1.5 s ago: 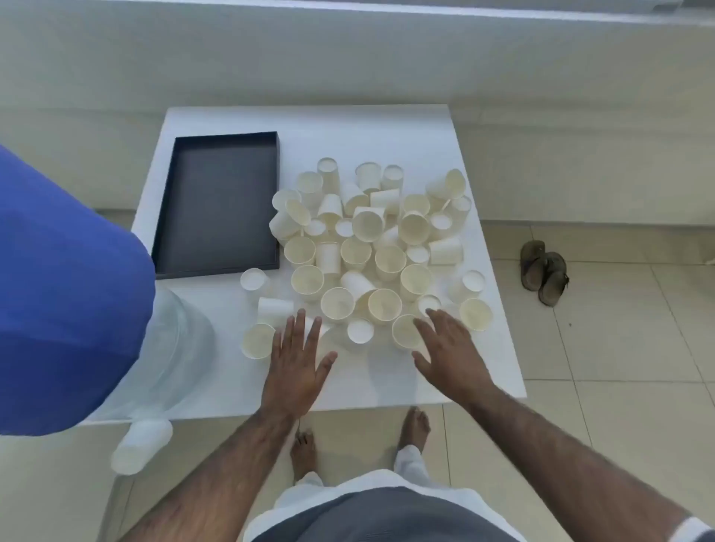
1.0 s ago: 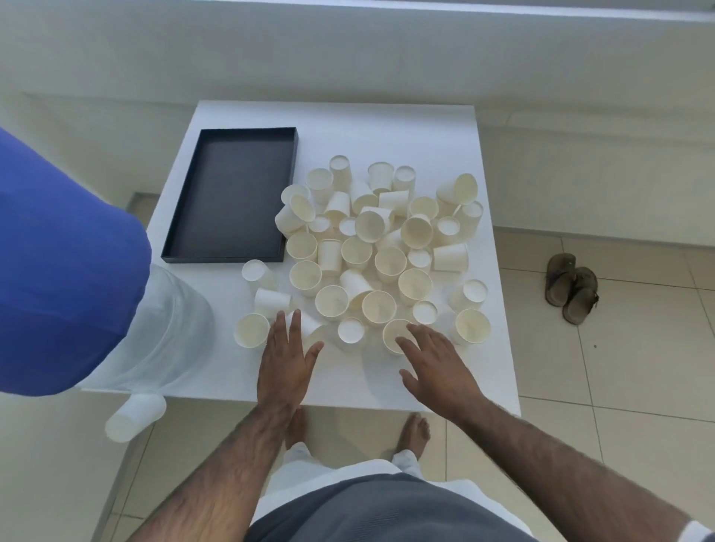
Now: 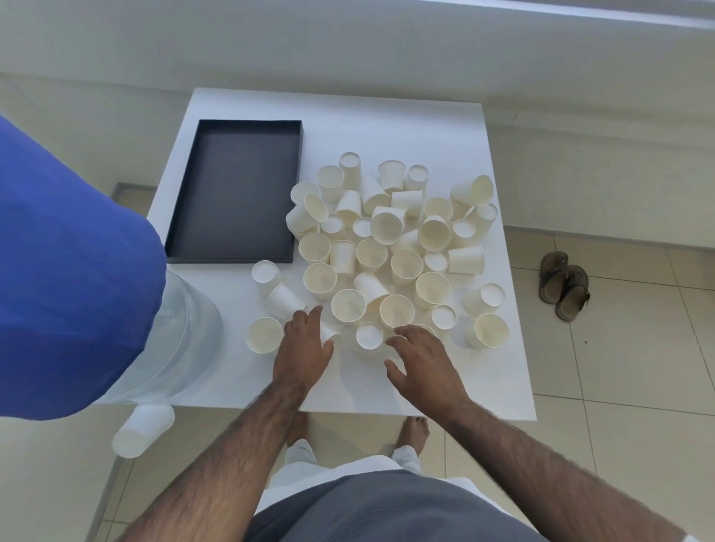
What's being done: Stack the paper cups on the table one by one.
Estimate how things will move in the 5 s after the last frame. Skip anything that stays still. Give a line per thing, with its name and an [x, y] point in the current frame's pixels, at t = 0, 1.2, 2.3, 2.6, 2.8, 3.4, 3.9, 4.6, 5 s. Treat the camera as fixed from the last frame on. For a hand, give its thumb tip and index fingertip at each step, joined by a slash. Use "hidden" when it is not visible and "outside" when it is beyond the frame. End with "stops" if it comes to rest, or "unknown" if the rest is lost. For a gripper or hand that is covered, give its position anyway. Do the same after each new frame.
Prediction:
white paper cup: [327, 331] [356, 333] hidden hidden hidden hidden hidden hidden hidden
white paper cup: [266, 335] [266, 335] [339, 325] [342, 324] [336, 325] [328, 325] [332, 319] [328, 318] [334, 319]
white paper cup: [397, 311] [397, 311] [397, 311] [397, 311] [392, 311] [390, 278] [343, 310] hidden hidden
white paper cup: [423, 333] [423, 333] [423, 333] [423, 333] [423, 333] [423, 333] [423, 333] [405, 333] [368, 294]
left hand: [333, 339]/[316, 310] [283, 368]/[238, 341] [361, 343]/[350, 294] [356, 349]/[339, 304] [351, 349]/[331, 303] [344, 346]/[323, 307] [351, 332]/[331, 294] [345, 337]/[323, 296] [355, 339]/[337, 292]
right hand: [390, 366]/[391, 347] [353, 354]/[360, 308] [341, 301]/[344, 277] [391, 307]/[400, 291] [391, 336]/[398, 322] [398, 288]/[402, 290] [346, 326]/[341, 300] [411, 339]/[395, 307] [371, 305]/[365, 264]

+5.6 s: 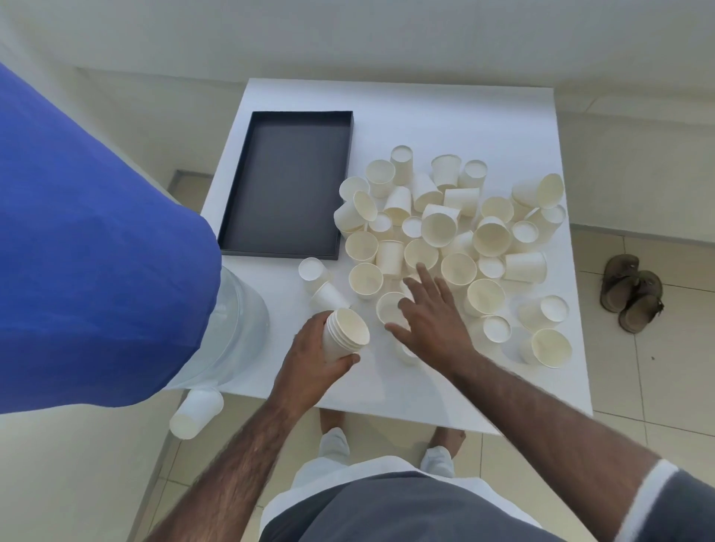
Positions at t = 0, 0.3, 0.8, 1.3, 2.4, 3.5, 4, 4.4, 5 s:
white paper cup: [343, 335] [328, 334] [350, 319] [383, 323] [439, 282] [424, 317] [432, 315] [414, 290] [426, 304]
white paper cup: [392, 310] [387, 308] [380, 292] hidden hidden hidden hidden hidden hidden
white paper cup: [365, 279] [365, 279] [365, 279] [365, 279] [373, 298] hidden hidden hidden hidden
white paper cup: [330, 297] [330, 297] [330, 297] [330, 297] [330, 297] [330, 297] [337, 298] [366, 304] hidden
left hand: [357, 357]/[336, 315] [343, 356]/[321, 317] [370, 341]/[352, 300] [399, 352]/[395, 307] [389, 314]/[367, 267] [341, 301]/[296, 318] [351, 313]/[326, 308] [369, 332]/[360, 294] [332, 275]/[300, 253]
right hand: [391, 328]/[405, 315] [401, 323]/[399, 322] [392, 296]/[396, 295] [370, 324]/[395, 289] [434, 276]/[456, 249] [424, 306]/[425, 300] [433, 302]/[438, 292] [408, 285]/[422, 266] [425, 299]/[436, 281]

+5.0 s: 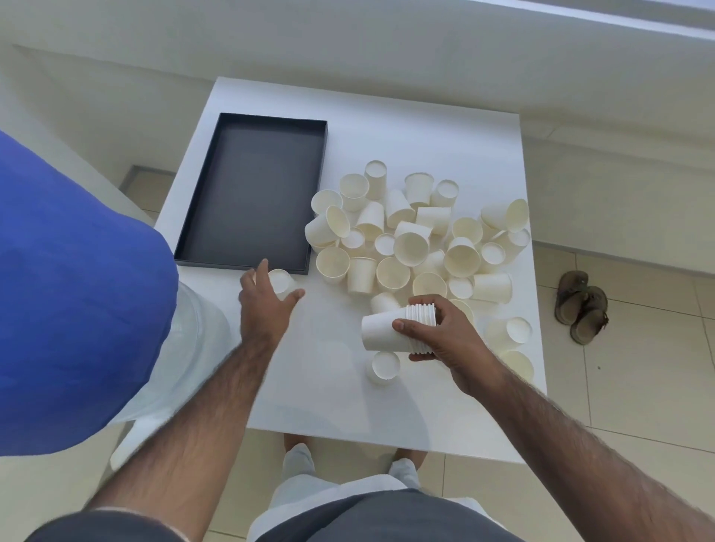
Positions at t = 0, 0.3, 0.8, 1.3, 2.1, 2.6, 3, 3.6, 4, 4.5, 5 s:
white paper cup: [399, 330] [412, 339] [399, 313] [430, 308] [432, 324] [368, 332] [359, 323] [369, 317] [374, 318] [352, 321] [348, 319]
white paper cup: [281, 284] [292, 290] [338, 314] hidden hidden hidden hidden hidden hidden hidden hidden
white paper cup: [384, 367] [384, 367] [384, 367] [384, 367] [368, 320] hidden hidden hidden hidden hidden hidden
white paper cup: [516, 367] [516, 367] [516, 367] [516, 367] [516, 367] [516, 367] [512, 368] [505, 339] [415, 309] hidden hidden
white paper cup: [456, 316] [456, 316] [456, 316] [456, 316] [456, 316] [456, 316] [456, 316] [456, 316] [456, 316] [456, 316] [468, 307]
left hand: [302, 293]/[268, 268] [297, 291]/[278, 274] [324, 305]/[331, 304] [377, 327]/[369, 322] [350, 315]/[352, 306] [340, 307]/[358, 319] [336, 302]/[353, 315] [344, 299]/[361, 310] [353, 296]/[369, 305] [322, 303]/[337, 312] [317, 302]/[333, 311]
right hand: [399, 325]/[409, 304] [412, 333]/[423, 312] [399, 309]/[412, 285] [431, 307]/[445, 284] [434, 323]/[446, 295] [450, 312]/[448, 304] [485, 381]/[531, 354] [500, 342]/[523, 302] [404, 322]/[414, 276] [437, 325]/[477, 297] [458, 316]/[483, 285]

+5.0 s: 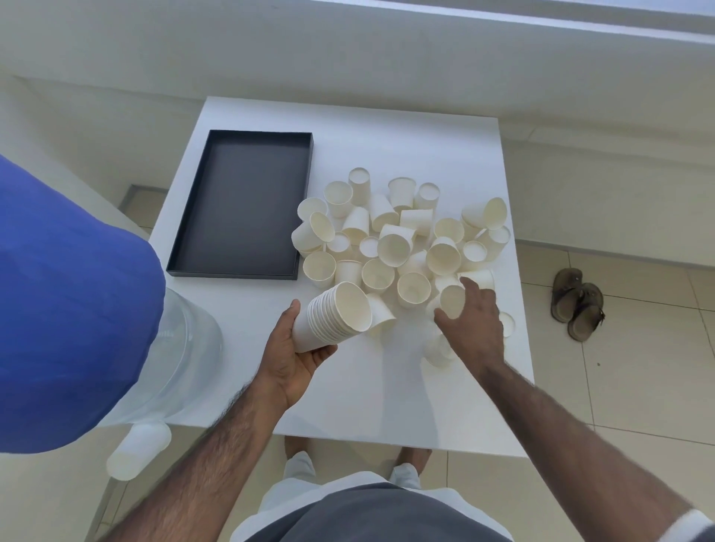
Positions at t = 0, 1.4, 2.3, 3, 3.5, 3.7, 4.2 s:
white paper cup: [331, 317] [321, 307] [355, 292] [409, 288] [421, 275] [436, 257] [424, 271]
white paper cup: [394, 246] [393, 244] [389, 278] hidden hidden hidden hidden
white paper cup: [313, 234] [313, 234] [313, 234] [313, 234] [314, 229] [327, 249] [341, 273]
left hand: [300, 302]/[317, 310] [285, 291]/[304, 299] [317, 275]/[337, 282] [322, 257]/[291, 217] [318, 246]/[300, 227] [331, 273]/[319, 241] [352, 291]/[336, 255]
right hand: [438, 310]/[461, 279] [406, 246]/[415, 236] [393, 251]/[375, 251] [425, 276]/[435, 262] [440, 263]/[450, 251] [452, 244]/[463, 235] [443, 255]/[439, 250]

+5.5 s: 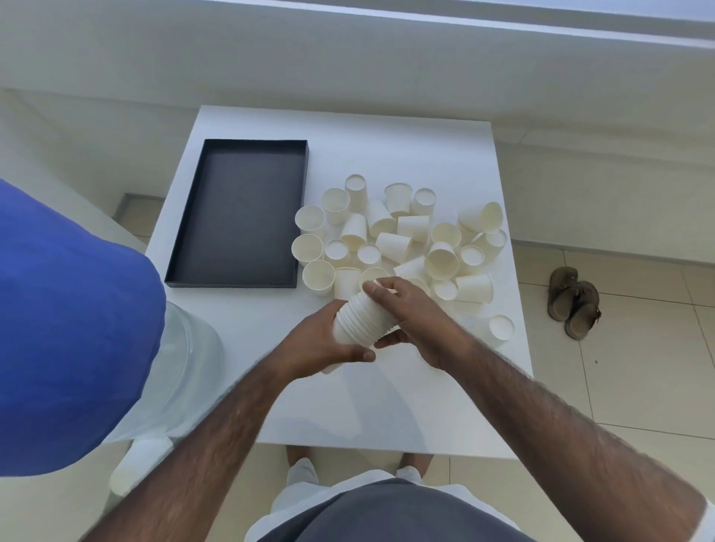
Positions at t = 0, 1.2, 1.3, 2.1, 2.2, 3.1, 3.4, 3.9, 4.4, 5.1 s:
white paper cup: [363, 318] [321, 310] [333, 309] [311, 319] [291, 319] [270, 322] [268, 325] [342, 311] [458, 349] [579, 375]
white paper cup: [318, 276] [318, 276] [318, 276] [318, 276] [318, 276] [318, 276] [330, 260] [363, 292] hidden hidden
left hand: [374, 354]/[363, 313] [332, 347]/[316, 297] [342, 346]/[328, 295] [324, 356]/[300, 307] [310, 356]/[284, 309] [292, 359]/[262, 316] [293, 361]/[261, 319] [356, 354]/[339, 302] [408, 262]/[425, 271] [446, 351]/[439, 325]
right hand: [369, 280]/[368, 293] [418, 276]/[415, 280] [408, 281]/[406, 286] [359, 287]/[358, 266] [346, 281]/[348, 269] [335, 294]/[329, 291] [335, 269]/[343, 271] [343, 319]/[353, 268] [486, 344]/[469, 328] [619, 379]/[598, 368]

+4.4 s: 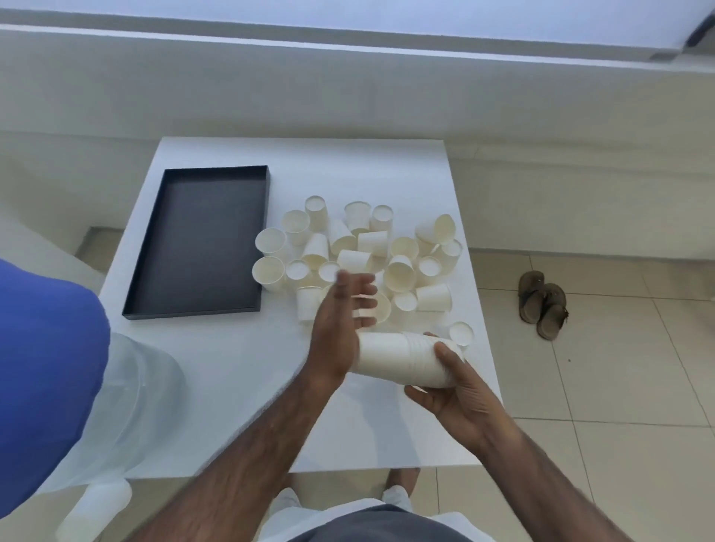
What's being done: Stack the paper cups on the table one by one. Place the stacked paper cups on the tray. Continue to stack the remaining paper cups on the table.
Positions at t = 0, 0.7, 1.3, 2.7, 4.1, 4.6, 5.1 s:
white paper cup: [404, 358] [524, 373] [388, 339] [139, 274] [146, 281] stops
white paper cup: hidden [405, 357] [351, 347] hidden hidden hidden hidden
white paper cup: [457, 335] [457, 335] hidden hidden [439, 358] [306, 339] [288, 349]
left hand: [349, 277]/[372, 284] [408, 362]/[400, 337] [345, 360]/[339, 328] [158, 272]/[120, 275] [321, 390]/[308, 373] [324, 342]/[321, 338] [307, 366]/[287, 340]
right hand: [430, 351]/[421, 337] [561, 374]/[543, 365] [408, 323]/[413, 298] [166, 259]/[171, 282] [434, 371]/[438, 348] [324, 350]/[329, 353] [378, 317]/[375, 315]

